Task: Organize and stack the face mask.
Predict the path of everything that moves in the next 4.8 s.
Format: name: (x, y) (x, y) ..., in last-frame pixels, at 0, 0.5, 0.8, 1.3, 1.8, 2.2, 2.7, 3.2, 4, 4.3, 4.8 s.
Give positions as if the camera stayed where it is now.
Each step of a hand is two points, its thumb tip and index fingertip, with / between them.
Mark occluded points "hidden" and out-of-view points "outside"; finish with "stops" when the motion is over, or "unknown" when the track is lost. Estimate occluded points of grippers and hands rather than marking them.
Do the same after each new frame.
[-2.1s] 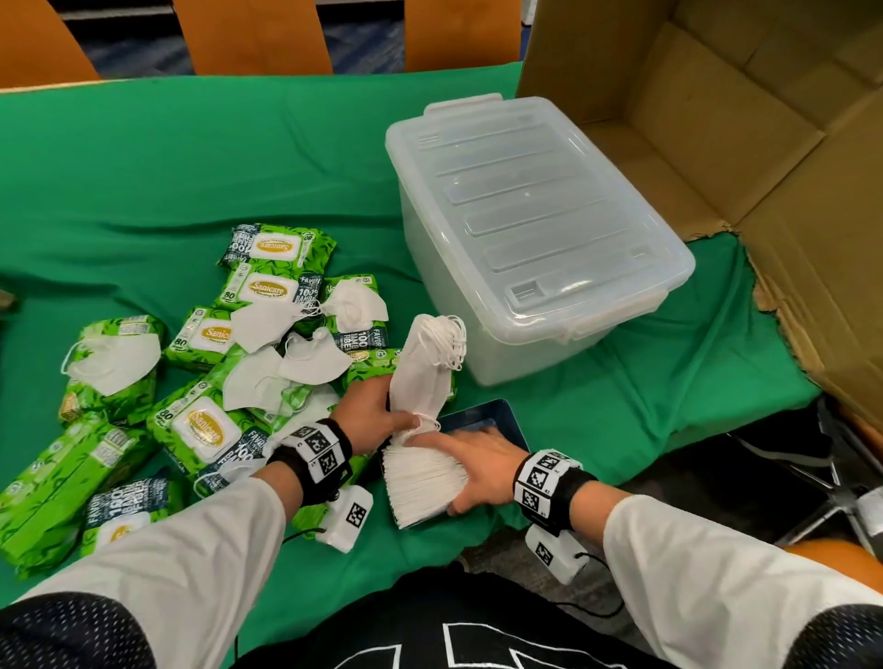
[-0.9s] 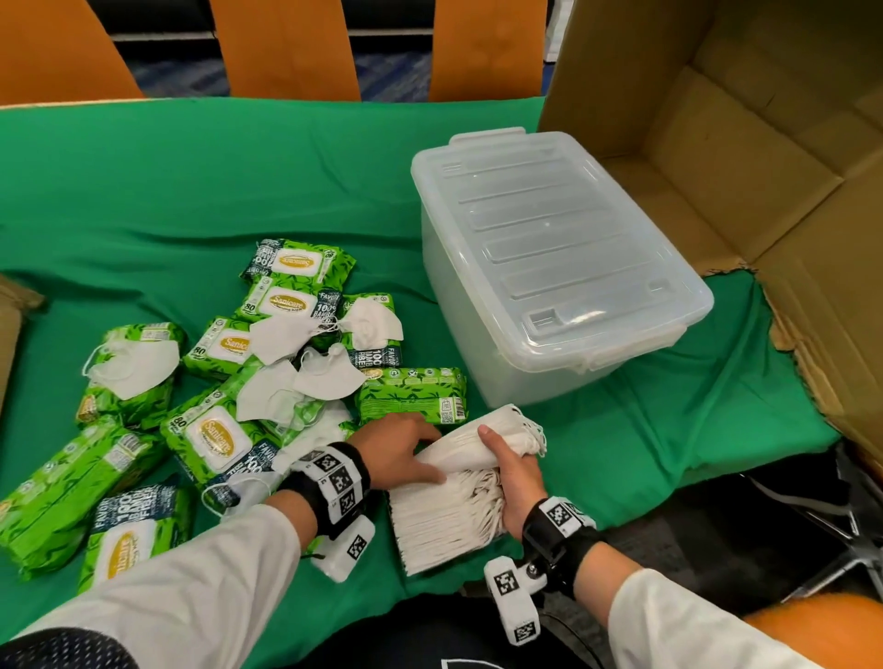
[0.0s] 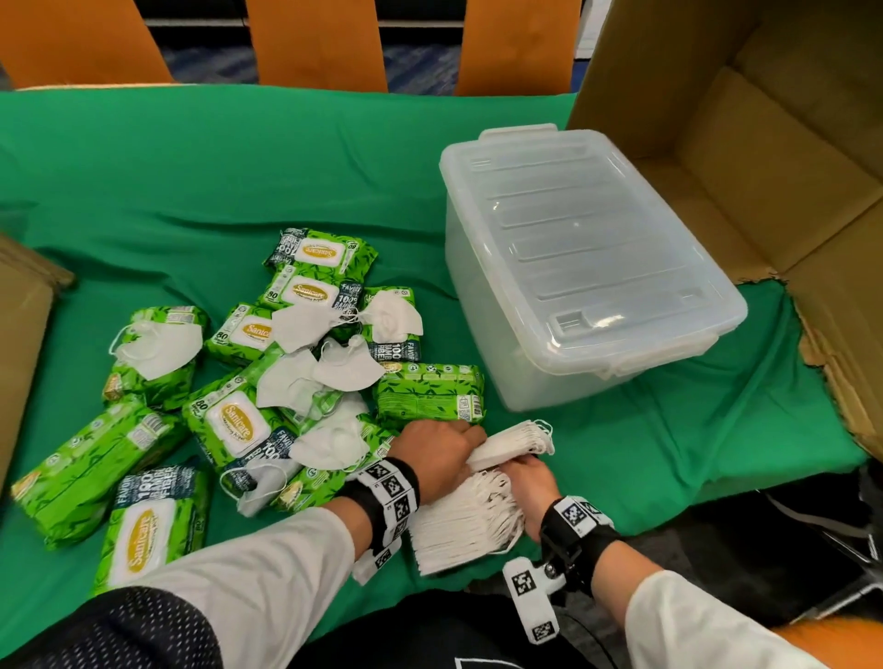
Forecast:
small bundle of white masks: (506, 446) (509, 446) (517, 446) (492, 443) (477, 445) (484, 444) (475, 439) (455, 443) (463, 449) (458, 450) hidden
thick stack of white masks: (465, 523) (474, 524) (479, 523) (455, 521) (448, 520) (452, 519) (454, 510) (445, 502) (456, 498) (456, 497) (473, 485)
dark blue tray: (509, 479) (509, 479) (509, 479) (509, 479) (509, 479) (500, 477) (491, 475) (473, 479) (488, 483) (483, 484) (497, 480)
left hand: (474, 463)/(476, 437) (474, 441)/(472, 447) (480, 438)/(478, 447) (461, 450)/(451, 444) (459, 455)/(442, 447) (457, 441)/(449, 448) (460, 434)/(450, 431) (422, 446)/(417, 448) (419, 455)/(401, 453) (418, 466)/(402, 457) (419, 436)/(418, 443)
right hand: (493, 467)/(488, 459) (493, 476)/(484, 469) (494, 480)/(486, 471) (529, 455)/(527, 458) (501, 445)/(493, 440) (487, 462)/(475, 457) (497, 448)/(482, 433) (475, 427)/(473, 420) (500, 448)/(501, 428) (497, 449)/(502, 430) (523, 438)/(526, 447)

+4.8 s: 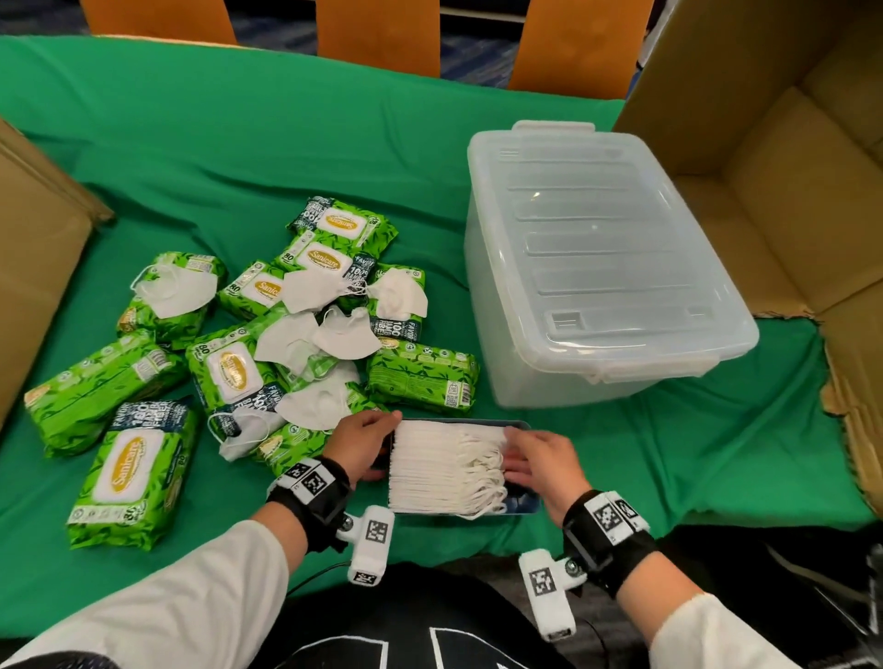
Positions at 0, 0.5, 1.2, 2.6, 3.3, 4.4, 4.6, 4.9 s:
thick stack of white masks: (446, 469) (443, 468) (446, 463) (447, 465) (471, 445) stops
dark blue tray: (469, 468) (472, 467) (472, 467) (468, 466) (496, 454) stops
white folded face mask: (250, 430) (250, 430) (250, 430) (250, 430) (254, 428) (235, 418) (217, 408) (219, 412)
white folded face mask: (315, 404) (315, 404) (315, 404) (315, 404) (315, 404) (290, 373) stops
left hand: (401, 412)/(401, 420) (408, 414)/(408, 425) (423, 422)/(401, 404) (398, 414)/(399, 415) (245, 419)/(236, 400) (226, 405)/(231, 397) (210, 388)/(214, 386) (213, 385)/(214, 382)
right hand: (503, 431)/(505, 442) (471, 419)/(443, 443) (464, 424)/(441, 443) (489, 425)/(465, 442) (356, 403)/(353, 387) (301, 398)/(309, 390) (310, 391)/(314, 393) (320, 375)/(331, 353)

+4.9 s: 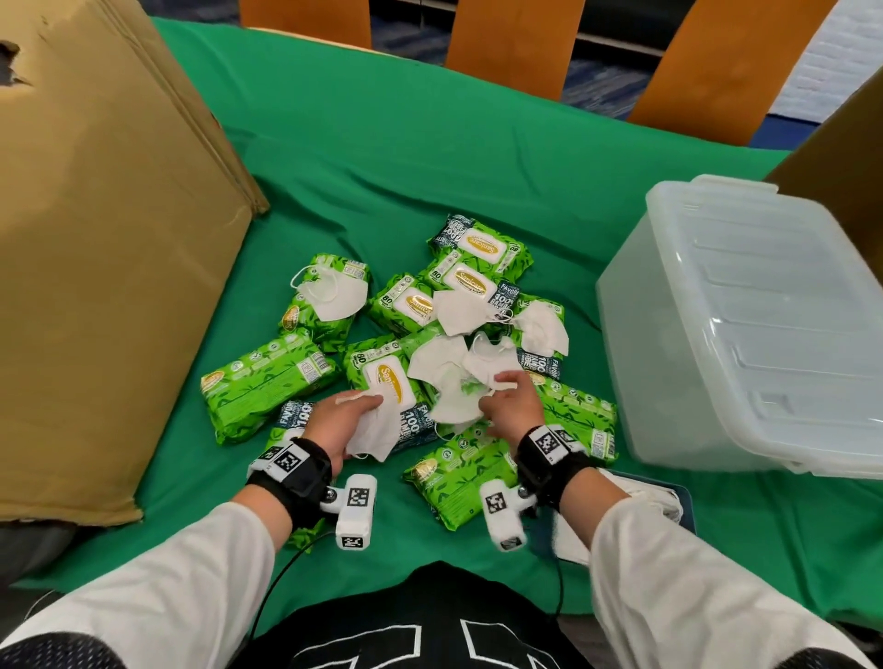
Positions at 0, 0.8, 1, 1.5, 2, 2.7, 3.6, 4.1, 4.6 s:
white folded face mask: (375, 425) (386, 433) (380, 429) (391, 377) (456, 427) (449, 445) (461, 470) stops
white folded face mask: (459, 400) (469, 428) (485, 428) (477, 423) (469, 424) (453, 442) (463, 467) stops
left hand: (383, 400)/(378, 395) (390, 415)/(386, 412) (374, 416)/(380, 399) (385, 373)/(383, 367) (459, 434)/(454, 431) (431, 422)/(430, 429) (421, 484)/(421, 466) (419, 466)/(413, 469) (418, 475)/(410, 471)
right hand: (482, 406)/(492, 384) (479, 417)/(478, 414) (491, 401)/(485, 410) (484, 410)/(478, 406) (471, 424)/(464, 412) (475, 434)/(481, 428) (492, 453)/(493, 452) (492, 459)/(493, 461) (494, 461)/(496, 464)

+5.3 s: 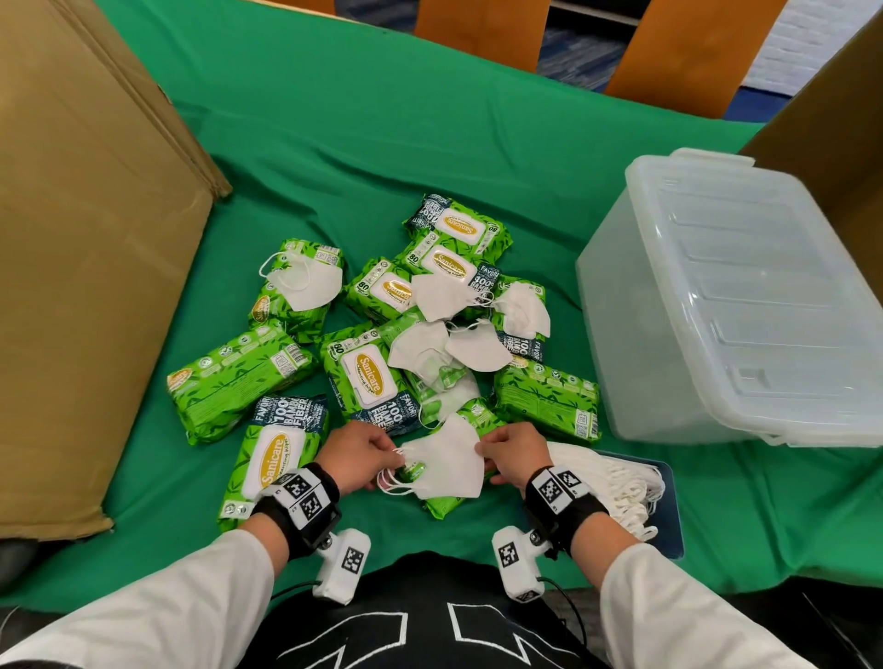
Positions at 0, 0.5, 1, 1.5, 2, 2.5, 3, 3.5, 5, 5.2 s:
white folded face mask: (418, 349) (418, 349) (423, 348) (382, 307) (413, 343) (459, 385) (466, 385) (457, 388) (446, 452) (447, 455)
white folded face mask: (477, 348) (477, 348) (479, 338) (511, 341) (497, 352) (468, 385) (470, 384) (460, 387) (449, 452) (450, 455)
left hand: (401, 462)/(392, 461) (397, 424)/(384, 433) (410, 354)/(387, 354) (361, 316)/(345, 312) (401, 318)/(408, 309) (452, 364)/(440, 320) (443, 364)/(444, 346) (433, 366)/(431, 354) (407, 454)/(398, 444) (416, 460)/(402, 447)
right hand: (478, 448)/(482, 449) (477, 433)/(485, 432) (484, 356)/(480, 366) (529, 336)/(538, 331) (512, 329)/(511, 329) (476, 352)/(472, 355) (475, 370)/(479, 365) (474, 375)/(481, 376) (478, 450)/(478, 452) (480, 451)/(482, 451)

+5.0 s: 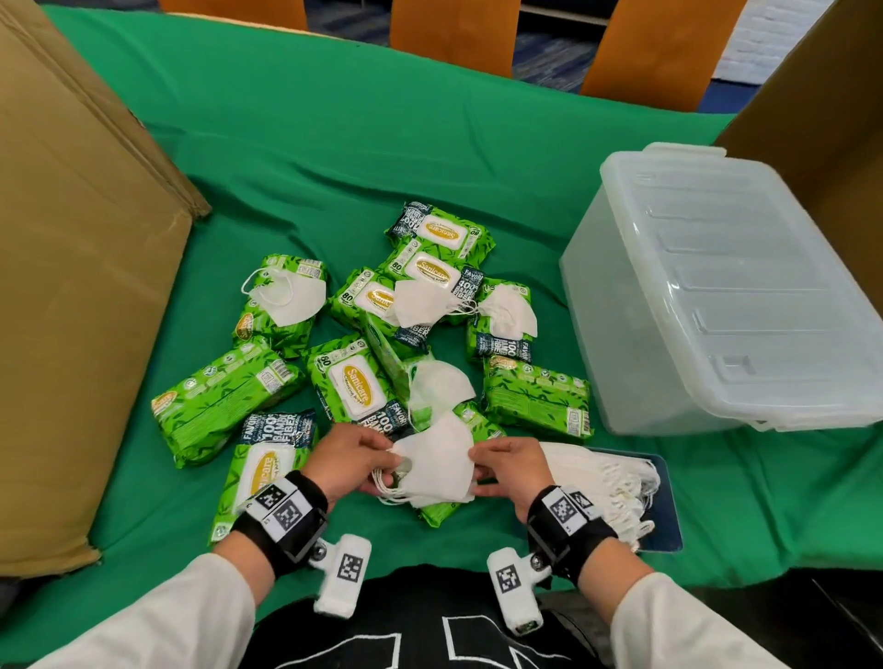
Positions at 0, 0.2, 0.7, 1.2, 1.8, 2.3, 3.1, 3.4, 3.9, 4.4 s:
white folded face mask: (437, 459) (439, 462) (442, 465) (441, 466) (438, 473) (438, 476) (446, 473) (438, 476) (441, 476) (432, 483)
white folded face mask: (440, 459) (441, 462) (444, 465) (444, 466) (439, 473) (440, 476) (448, 473) (439, 476) (442, 476) (433, 483)
left hand: (397, 464)/(389, 454) (408, 469)/(393, 457) (405, 476)/(398, 463) (398, 475)/(399, 474) (411, 506)/(399, 494) (423, 534)/(427, 432) (426, 512)/(436, 453) (441, 474)/(431, 427) (421, 468)/(415, 451) (296, 321)/(304, 299)
right hand: (470, 455)/(470, 457) (472, 456)/(474, 456) (477, 452)/(476, 446) (475, 461)/(480, 444) (465, 480)/(469, 451) (449, 529)/(469, 440) (451, 509)/(455, 445) (450, 490)/(468, 447) (461, 474)/(459, 457) (455, 357)/(458, 347)

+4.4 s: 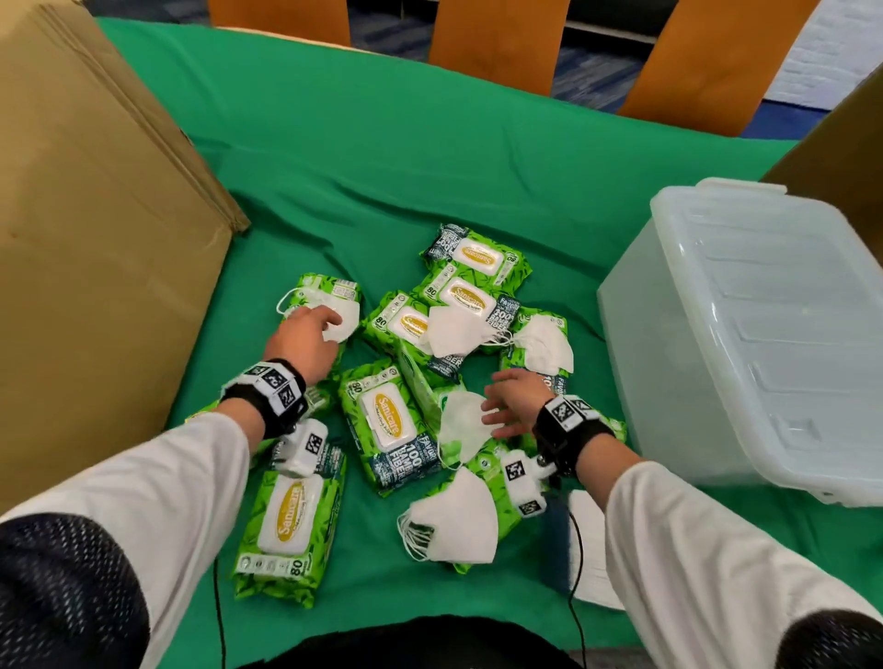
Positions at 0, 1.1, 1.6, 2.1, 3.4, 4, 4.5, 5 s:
white folded face mask: (331, 314) (449, 407) (499, 422) (498, 466) (488, 467) (493, 469) (467, 521) (463, 522)
white folded face mask: (466, 421) (521, 390) (505, 411) (499, 460) (490, 462) (494, 463) (467, 515) (463, 517)
left hand: (330, 346)/(339, 324) (431, 381)/(429, 378) (526, 478)/(512, 452) (476, 441)/(468, 438) (464, 445)/(454, 432) (464, 487)/(459, 469) (418, 519)/(408, 507) (414, 520)/(406, 514)
right hand: (489, 391)/(492, 380) (535, 394)/(530, 385) (518, 406)/(500, 413) (515, 457)/(517, 467) (511, 453)/(512, 454) (521, 456)/(521, 457) (499, 507)/(500, 506) (495, 513)/(501, 512)

